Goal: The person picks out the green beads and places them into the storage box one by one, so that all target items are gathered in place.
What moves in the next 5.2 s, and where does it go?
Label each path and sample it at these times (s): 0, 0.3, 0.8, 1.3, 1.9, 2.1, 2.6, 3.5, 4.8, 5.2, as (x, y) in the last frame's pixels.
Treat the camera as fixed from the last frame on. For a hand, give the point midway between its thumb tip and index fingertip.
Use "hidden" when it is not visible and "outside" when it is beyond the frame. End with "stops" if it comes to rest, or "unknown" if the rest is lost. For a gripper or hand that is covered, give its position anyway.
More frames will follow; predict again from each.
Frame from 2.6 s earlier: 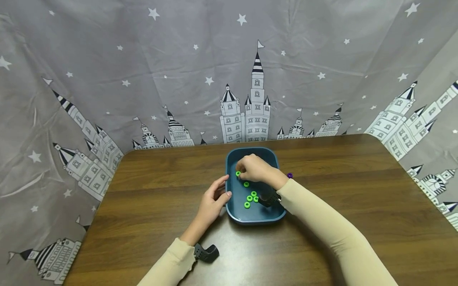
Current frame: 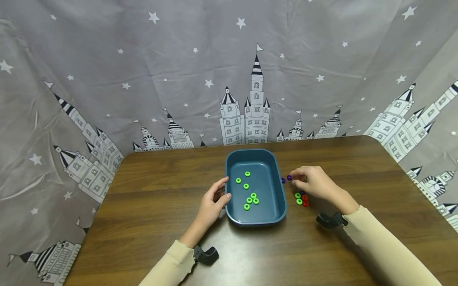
green ring bead: (298, 195) (298, 195) (298, 194) (295, 191) (295, 190) (295, 186) (287, 171) (254, 166) (246, 180) (245, 180)
right hand: (283, 178) (286, 187) (288, 191) (286, 191) (286, 190) (286, 186) (278, 172) (245, 167) (237, 179) (237, 179)

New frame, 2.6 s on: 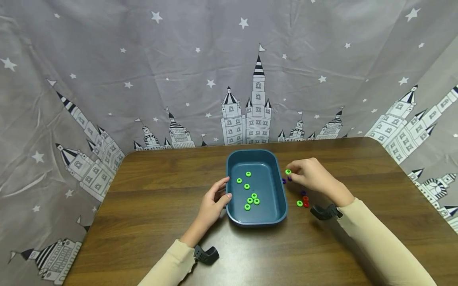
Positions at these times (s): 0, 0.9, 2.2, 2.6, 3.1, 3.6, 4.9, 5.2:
green ring bead: (288, 172) (255, 167) (247, 180) stops
right hand: (279, 173) (246, 167) (238, 179) (238, 179) (240, 173) (261, 165) (289, 201) (289, 202)

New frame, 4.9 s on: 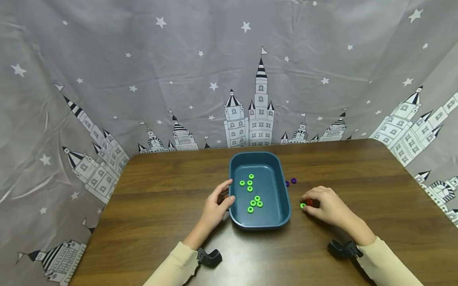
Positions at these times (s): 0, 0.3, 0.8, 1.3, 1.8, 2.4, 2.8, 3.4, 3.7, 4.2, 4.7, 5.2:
green ring bead: (303, 206) (303, 205) (303, 205) (303, 204) (304, 189) (292, 169) (272, 162) (250, 163) (244, 165) (242, 169) (241, 171) (241, 175)
right hand: (292, 204) (293, 204) (293, 205) (293, 205) (294, 189) (282, 170) (262, 162) (241, 163) (235, 165) (233, 169) (231, 171) (231, 175)

